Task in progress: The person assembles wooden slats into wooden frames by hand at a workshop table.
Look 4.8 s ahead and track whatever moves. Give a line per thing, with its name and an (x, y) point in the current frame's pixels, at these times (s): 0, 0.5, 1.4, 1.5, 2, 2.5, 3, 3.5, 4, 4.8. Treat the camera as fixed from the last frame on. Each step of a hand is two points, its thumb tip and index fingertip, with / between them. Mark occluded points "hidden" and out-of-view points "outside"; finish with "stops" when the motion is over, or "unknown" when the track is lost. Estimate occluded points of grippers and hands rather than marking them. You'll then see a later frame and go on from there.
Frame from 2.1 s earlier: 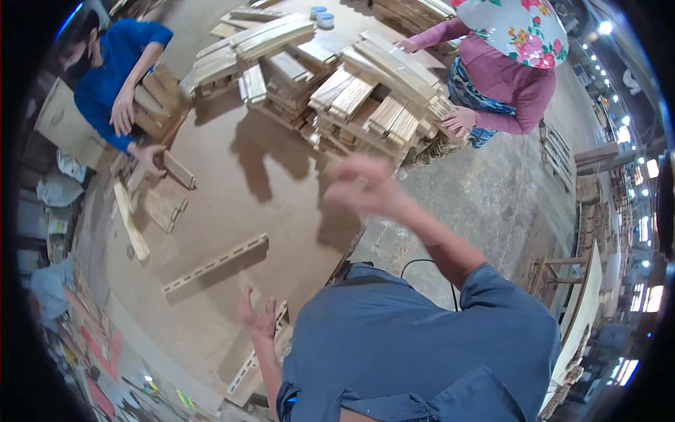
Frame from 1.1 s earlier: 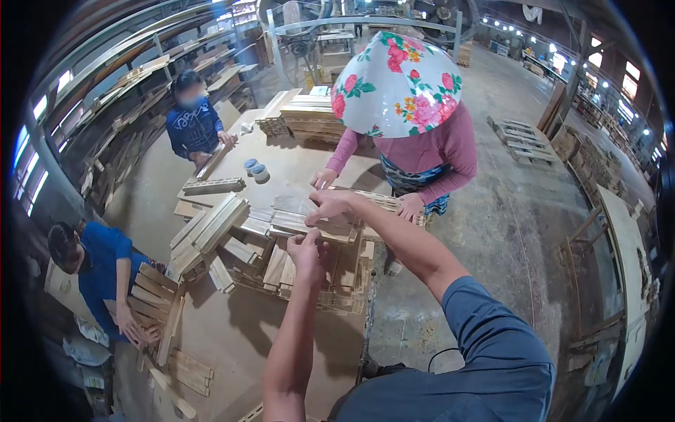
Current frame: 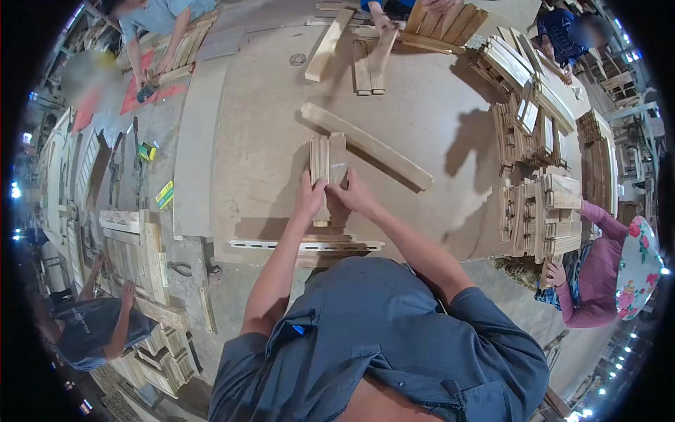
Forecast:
bundle of short wooden slats: (327, 174) (315, 168) (314, 175) stops
short wooden slat: hidden (336, 174) (365, 229) (369, 234) (369, 265) (374, 268) stops
short wooden slat: hidden hidden hidden hidden hidden (325, 195) (331, 198) (339, 254) (336, 266) (364, 264)
left hand: (322, 178)/(315, 169) (315, 176)/(301, 160) (359, 243)/(346, 242) (365, 251)/(350, 248) (370, 257)/(367, 255) (358, 253)/(357, 245) (353, 239)/(344, 228) (341, 255)/(341, 246) (344, 261)/(344, 253) (337, 264)/(341, 251)
right hand: (331, 183)/(344, 173) (335, 184)/(343, 183) (372, 226)/(373, 207) (379, 234)/(376, 216) (374, 273)/(383, 269) (358, 208)/(368, 200) (341, 165)/(342, 151) (345, 252)/(347, 234) (344, 274)/(338, 264) (336, 175)/(336, 156)

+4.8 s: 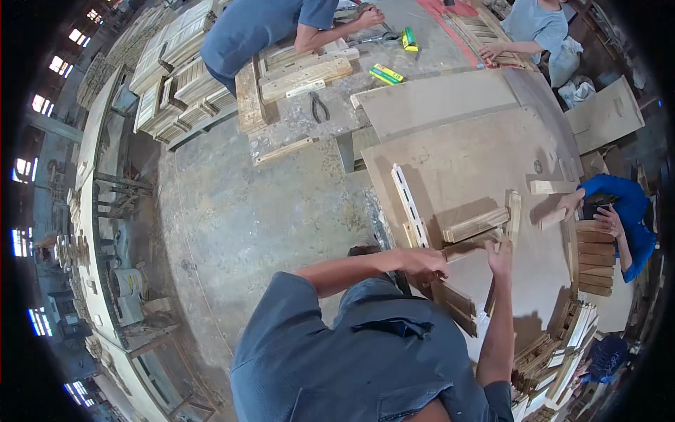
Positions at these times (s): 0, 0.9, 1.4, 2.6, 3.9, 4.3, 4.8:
short wooden slat: (469, 247) (453, 296) stops
short wooden slat: hidden (472, 264) (458, 272) (450, 279) stops
short wooden slat: hidden hidden (482, 244) (465, 247) (442, 245) (443, 254) (443, 254)
left hand: (430, 280)/(441, 278) (446, 271)/(454, 263) (438, 273)/(444, 271) (421, 259)/(435, 249) (426, 248)/(437, 244) (420, 240)/(438, 237) (453, 213)/(453, 204)
right hand: (484, 244)/(495, 236) (493, 279)/(496, 253) (482, 272)/(481, 258) (488, 237)/(499, 230) (456, 249)/(455, 245) (482, 208)/(487, 216) (489, 199)/(513, 199)

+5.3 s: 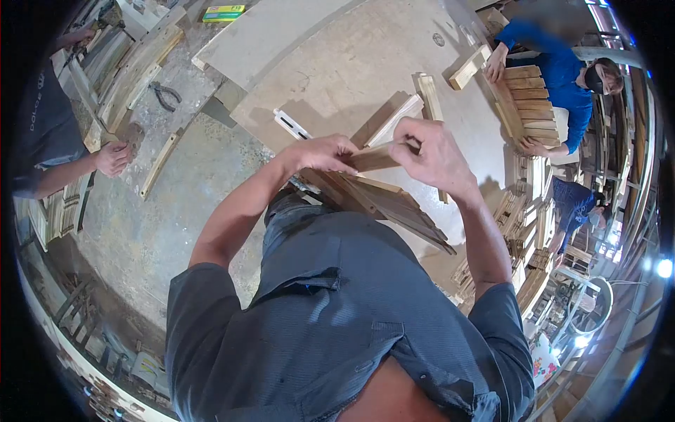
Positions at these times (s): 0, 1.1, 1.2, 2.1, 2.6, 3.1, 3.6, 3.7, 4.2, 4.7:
short wooden slat: (373, 157) (357, 171) stops
short wooden slat: hidden (394, 121) (393, 124) (344, 141) (340, 144) (322, 152) (339, 155) stops
short wooden slat: hidden hidden hidden hidden hidden (378, 95) (385, 122) (386, 124) (373, 67) (327, 109)
left hand: (354, 172)/(353, 165) (322, 166)/(337, 148) (309, 165)/(322, 144) (326, 153)/(332, 150) (327, 155)/(334, 152) (317, 153)/(337, 147) (307, 155)/(325, 141) (306, 147)/(323, 132) (350, 106)/(354, 94) (313, 132)/(320, 125)
right hand: (397, 145)/(405, 140) (410, 94)/(423, 88) (408, 97)/(418, 95) (360, 130)/(368, 118) (358, 134)/(360, 124) (338, 156)/(324, 135) (387, 93)/(411, 78) (386, 113)/(412, 90) (364, 35)/(410, 10) (336, 88)/(345, 72)

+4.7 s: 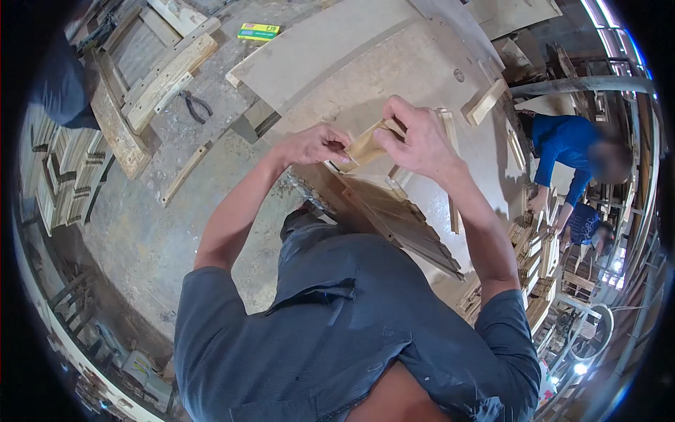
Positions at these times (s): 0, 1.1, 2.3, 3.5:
short wooden slat: (366, 146) (337, 160) (357, 165) hidden
short wooden slat: (402, 173) (402, 173) (359, 96) (318, 129)
left hand: (347, 163)/(353, 157) (332, 171)/(341, 163) (344, 134)/(344, 121) (312, 161)/(322, 148)
right hand: (380, 130)/(388, 116) (349, 162)/(338, 147) (354, 88)/(381, 66) (324, 146)/(340, 117)

